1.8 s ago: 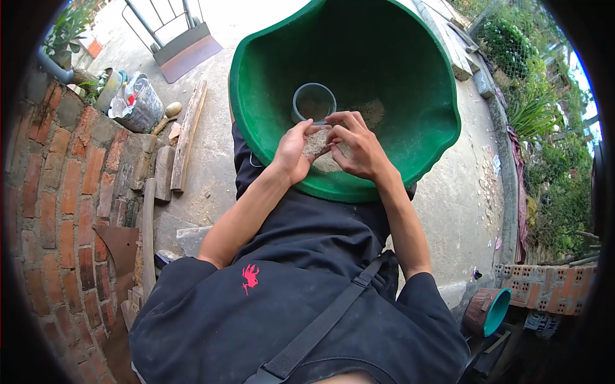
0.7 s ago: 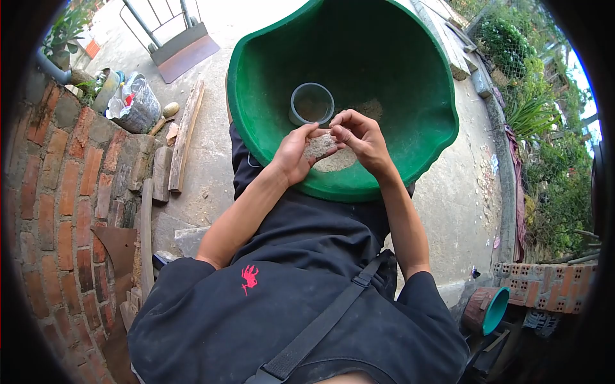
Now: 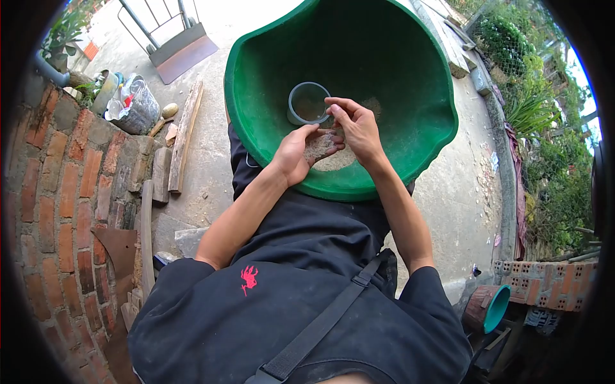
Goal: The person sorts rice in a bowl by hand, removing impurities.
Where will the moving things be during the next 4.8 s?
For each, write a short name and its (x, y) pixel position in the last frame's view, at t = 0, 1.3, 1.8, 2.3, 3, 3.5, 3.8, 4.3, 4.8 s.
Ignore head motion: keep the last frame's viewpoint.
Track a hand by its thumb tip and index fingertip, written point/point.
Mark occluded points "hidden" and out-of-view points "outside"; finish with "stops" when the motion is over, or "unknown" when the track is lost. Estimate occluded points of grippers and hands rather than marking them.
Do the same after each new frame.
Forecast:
right hand: (333, 107)/(326, 101) (327, 145)/(327, 139) (327, 137)/(326, 132) (331, 141)/(330, 135) (328, 148)/(328, 142) (331, 121)/(332, 113) (325, 137)/(324, 120) (328, 152)/(323, 137) (327, 156)/(325, 145)

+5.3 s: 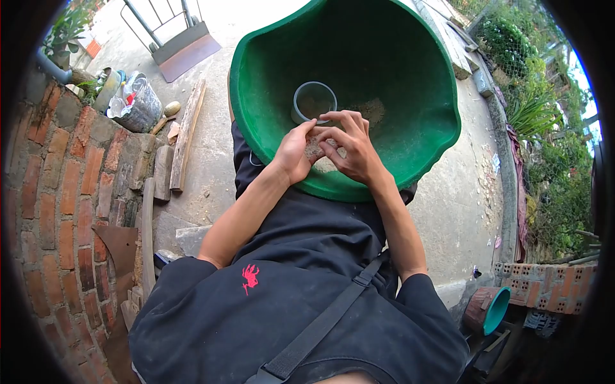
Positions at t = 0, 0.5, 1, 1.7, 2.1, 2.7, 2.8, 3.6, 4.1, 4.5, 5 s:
right hand: (326, 150)/(326, 142) (325, 149)/(322, 140) (326, 143)/(325, 138) (329, 153)/(326, 142) (328, 145)/(329, 140) (333, 137)/(337, 116) (327, 144)/(330, 120) (321, 151)/(325, 137) (331, 141)/(324, 137) (325, 143)/(325, 136) (324, 146)/(324, 136)

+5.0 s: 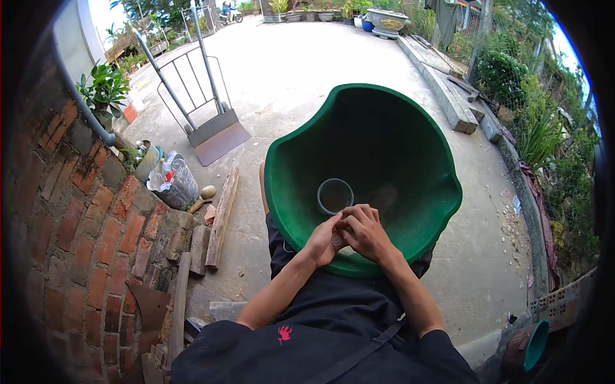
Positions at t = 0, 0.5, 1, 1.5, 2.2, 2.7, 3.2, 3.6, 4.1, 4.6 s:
left hand: (339, 213)/(353, 217) (337, 213)/(352, 217) (332, 210)/(352, 218) (331, 210)/(351, 215) (331, 209)/(351, 216) (330, 209)/(350, 214) (335, 211)/(343, 212) (337, 213)/(331, 216) (334, 209)/(331, 216) (324, 204)/(330, 211)
right hand: (344, 233)/(344, 225) (345, 234)/(347, 225) (350, 220)/(353, 216) (354, 217)/(355, 206) (354, 221)/(355, 215) (341, 238)/(345, 227) (361, 232)/(361, 227) (372, 212)/(369, 203) (343, 218)/(328, 204) (335, 234)/(320, 215)

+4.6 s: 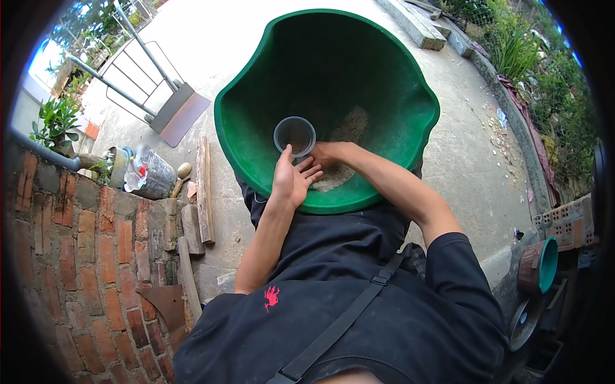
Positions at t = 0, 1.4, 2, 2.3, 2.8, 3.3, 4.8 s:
left hand: (286, 144)/(298, 149) (310, 155)/(310, 162) (314, 157)/(320, 161) (315, 157)/(327, 158) (312, 155)/(327, 154) stops
right hand: (312, 172)/(291, 157) (304, 172)/(308, 166) (317, 177)/(313, 169) (325, 174)/(309, 158) (322, 184)/(319, 160) (330, 176)/(322, 160) (336, 156)/(331, 154)

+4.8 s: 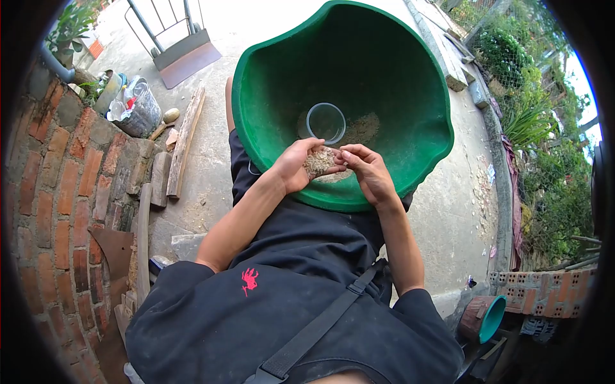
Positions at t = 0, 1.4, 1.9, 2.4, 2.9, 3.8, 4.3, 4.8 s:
right hand: (346, 153)/(340, 149) (341, 111)/(338, 107) (334, 138)/(331, 130) (326, 167)/(323, 155) (331, 154)/(329, 152) (345, 132)/(342, 126) (331, 164)/(327, 151) (334, 151)/(331, 149)

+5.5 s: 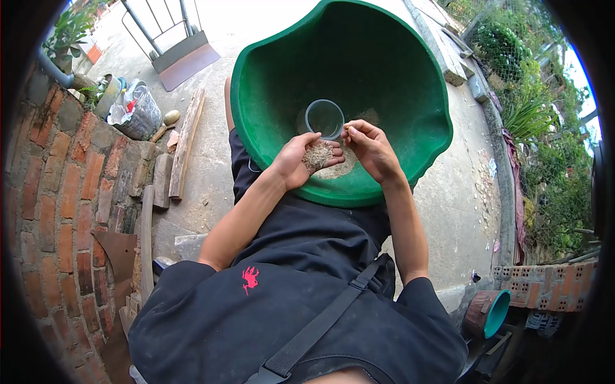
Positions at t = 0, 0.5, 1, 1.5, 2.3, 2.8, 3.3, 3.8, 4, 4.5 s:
right hand: (352, 129)/(344, 127) (341, 120)/(334, 116) (343, 122)/(337, 116) (344, 122)/(337, 114) (329, 155)/(321, 143) (320, 160)/(316, 147) (322, 158)/(320, 151) (333, 143)/(329, 138) (335, 142)/(331, 136) (331, 146)/(327, 133)

